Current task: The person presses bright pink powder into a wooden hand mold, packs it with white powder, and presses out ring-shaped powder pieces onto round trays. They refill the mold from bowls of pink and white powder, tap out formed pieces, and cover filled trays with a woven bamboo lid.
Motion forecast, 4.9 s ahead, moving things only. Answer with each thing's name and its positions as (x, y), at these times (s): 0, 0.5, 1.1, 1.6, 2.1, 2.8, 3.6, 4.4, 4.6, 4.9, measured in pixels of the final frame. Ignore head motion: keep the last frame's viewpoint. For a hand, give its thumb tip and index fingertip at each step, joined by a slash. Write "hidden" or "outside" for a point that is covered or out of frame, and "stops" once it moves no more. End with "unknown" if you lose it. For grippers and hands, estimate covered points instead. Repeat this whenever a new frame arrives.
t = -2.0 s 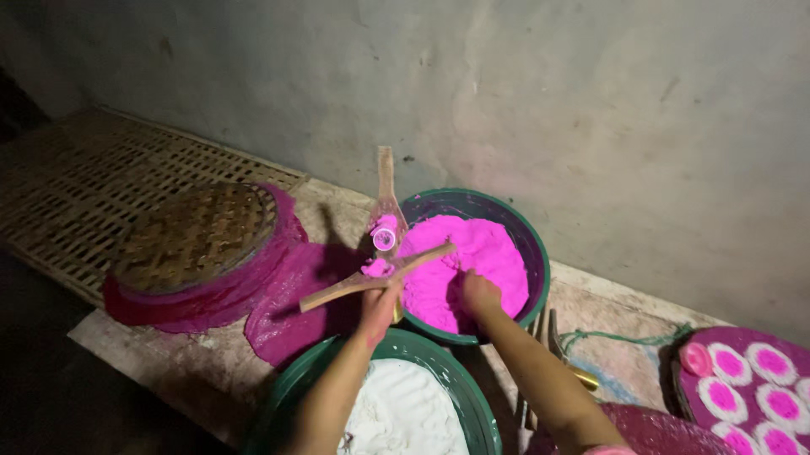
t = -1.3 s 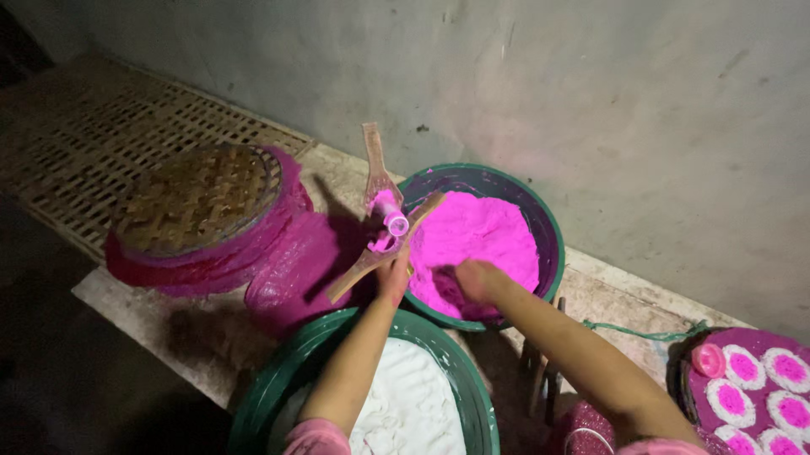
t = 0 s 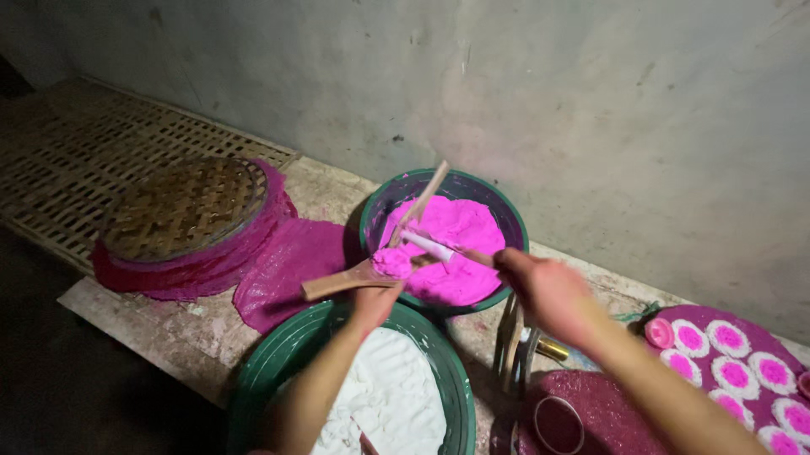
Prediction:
wooden hand press mold with brass barrel: (392, 259) (397, 255) (433, 302) (419, 321) (398, 319) (380, 283) (370, 254) (367, 264) (391, 271) (507, 372)
pink-stained wooden spatula: (473, 255) (465, 288) (462, 311) (466, 332) (465, 330) (461, 297) (431, 321) (468, 254) (467, 240) (478, 262)
left hand: (406, 280)/(403, 264) (415, 268)/(411, 238) (438, 318)/(439, 293) (423, 345)/(421, 324) (413, 343)/(415, 319) (406, 301)/(399, 283) (381, 273)/(362, 244) (382, 301)/(380, 288) (403, 315)/(408, 307) (490, 436)/(513, 403)
right hand: (499, 283)/(486, 258) (475, 323)/(464, 294) (492, 336)/(484, 329) (528, 343)/(520, 332) (521, 358)/(503, 338) (501, 332)/(478, 293) (455, 340)/(439, 307) (477, 296)/(470, 291) (465, 253)/(467, 238) (600, 347)/(534, 285)

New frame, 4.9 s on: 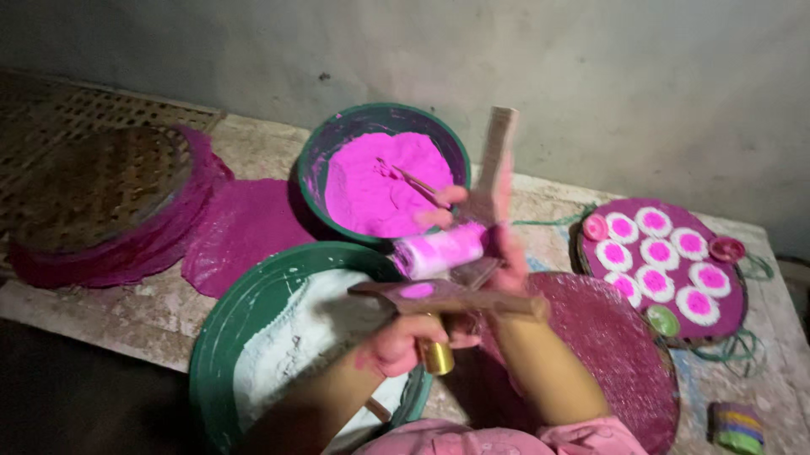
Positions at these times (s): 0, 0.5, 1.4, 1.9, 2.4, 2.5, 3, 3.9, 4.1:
wooden hand press mold with brass barrel: (443, 272) (530, 449) (445, 224) (384, 191) (405, 148) (460, 145) (747, 365) (737, 414) (743, 421)
thin white ring: (510, 323) (510, 323) (510, 323) (510, 323) (510, 323) (510, 323) (510, 323) (543, 403) (545, 402)
left hand: (437, 332)/(456, 301) outside/(502, 436) (405, 199)/(396, 135) (348, 102)/(352, 124) (322, 162)/(312, 150) (362, 205)/(353, 190) (501, 284)/(504, 282) (536, 445)/(523, 365) (541, 439)/(529, 364)
right hand: (513, 226)/(456, 186) outside (473, 297)/(452, 234) (406, 240)/(395, 192) (413, 197)/(408, 202) (464, 214)/(452, 195) outside/(688, 360) outside/(686, 410) outside/(692, 422)

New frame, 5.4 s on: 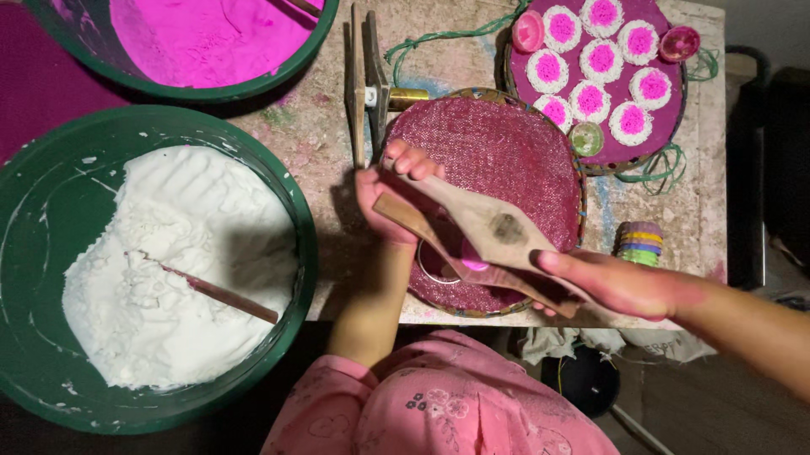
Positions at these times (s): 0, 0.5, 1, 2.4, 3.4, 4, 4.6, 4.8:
wooden hand press mold with brass barrel: (491, 243) (489, 241) (461, 231) (653, 235) (510, 241) (441, 227) (448, 215) (436, 223)
left hand: (375, 173)/(390, 156) (381, 171)/(399, 162) (359, 149)/(378, 148) (383, 217)/(351, 175) (391, 209)/(434, 172) (308, 168)/(340, 173) (330, 149)/(356, 158) (319, 159)/(345, 167)
right hand: (544, 256)/(531, 300) (531, 260)/(524, 294) (503, 262)/(486, 252) (711, 309)/(611, 269) (574, 281)/(531, 297) (482, 243)/(494, 277) (480, 237)/(488, 227) (469, 243)/(475, 244)

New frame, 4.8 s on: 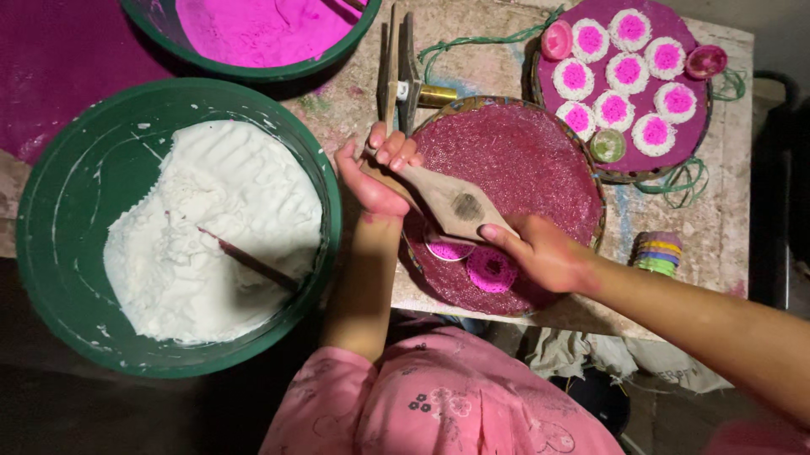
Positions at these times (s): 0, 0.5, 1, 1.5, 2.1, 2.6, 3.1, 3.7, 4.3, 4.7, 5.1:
wooden hand press mold with brass barrel: (456, 210) (564, 185) (627, 208) (630, 206) (649, 201) (634, 212) (601, 214) (469, 201) (466, 195) (442, 191) (496, 190)
thin white ring: (449, 238) (449, 238) (452, 233) (452, 233) (457, 227) (441, 179) (446, 217) stops
left hand: (352, 140)/(375, 150) (446, 198)/(449, 164) (432, 265)/(445, 244) (436, 266)/(448, 248) (465, 256)/(444, 185) (414, 205)/(391, 163) (444, 249)/(448, 239) (339, 139)/(373, 157) (347, 142)/(375, 160) (316, 132)/(350, 150) (380, 148)/(413, 146)
right hand: (487, 229)/(492, 235) (613, 218)/(600, 239) (687, 266)/(619, 266) (692, 263)/(613, 255) (709, 266)/(622, 253) (686, 268)/(605, 267) (649, 267)/(578, 262) (508, 209)/(522, 244) (497, 202)/(518, 218) (473, 201)/(483, 206) (536, 200)/(545, 206)

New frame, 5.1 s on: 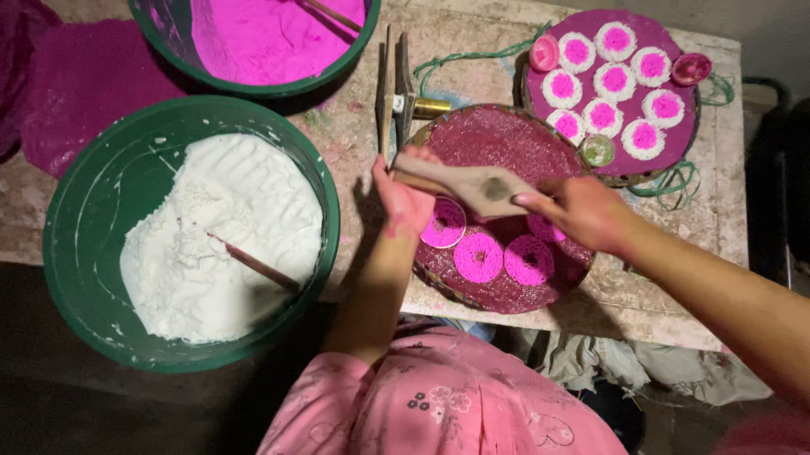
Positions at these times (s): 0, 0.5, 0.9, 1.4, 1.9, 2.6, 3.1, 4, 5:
wooden hand press mold with brass barrel: (487, 192) (602, 203) (637, 214) (474, 378) (183, 258) (152, 73) (84, 2) (204, 33) (166, 18)
pink-stained wooden spatula: (327, 13) (327, 13) (327, 13) (327, 13) (327, 13) outside (317, 2) (273, 55) (271, 53)
thin white ring: (442, 222) (443, 222) (454, 164) (451, 157) stops
left hand: (377, 156)/(409, 154) (452, 253)/(431, 187) (466, 207)/(453, 119) (455, 351)/(455, 354) (99, 242)/(163, 222) (188, 120)/(189, 117) (118, 22)/outside (207, 69)/(174, 14) (195, 44)/outside
right hand: (524, 199)/(536, 206) (645, 240)/(595, 257) (659, 258)/(610, 262) (509, 381)/(543, 308) (384, 331)/(412, 291) outside (327, 13)/(321, 27) (260, 52)/(260, 49) (248, 72)/(224, 38)

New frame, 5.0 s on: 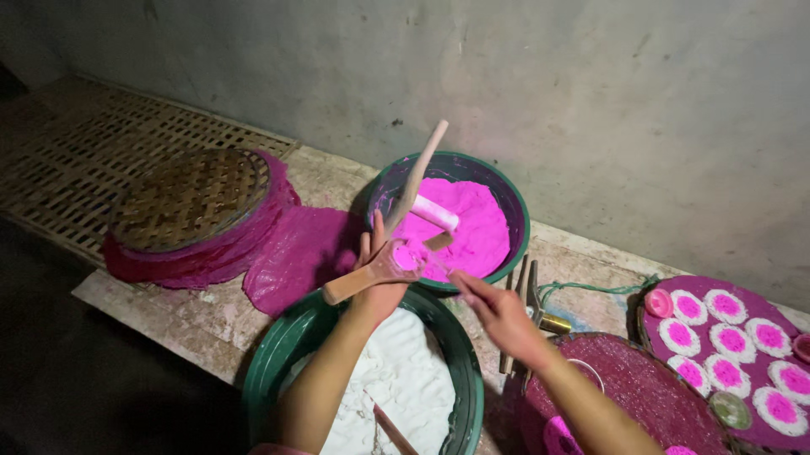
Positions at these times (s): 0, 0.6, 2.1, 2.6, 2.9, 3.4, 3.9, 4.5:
wooden hand press mold with brass barrel: (402, 248) (414, 284) outside outside outside outside outside outside
pink-stained wooden spatula: (451, 274) hidden (442, 238) stops
thin white ring: (581, 382) (581, 382) (581, 382) (581, 382) (581, 382) (581, 382) outside outside
round bamboo tray with maroon mesh: (614, 404) (614, 404) (614, 404) outside outside outside outside outside
left hand: (411, 264)/(394, 235) (414, 293)/(421, 261) outside (578, 379)/(557, 335) (527, 399)/(514, 370) outside/(536, 439) outside (527, 372)/(577, 364)
right hand: (463, 302)/(451, 277) (446, 315)/(438, 297) outside outside outside outside outside outside

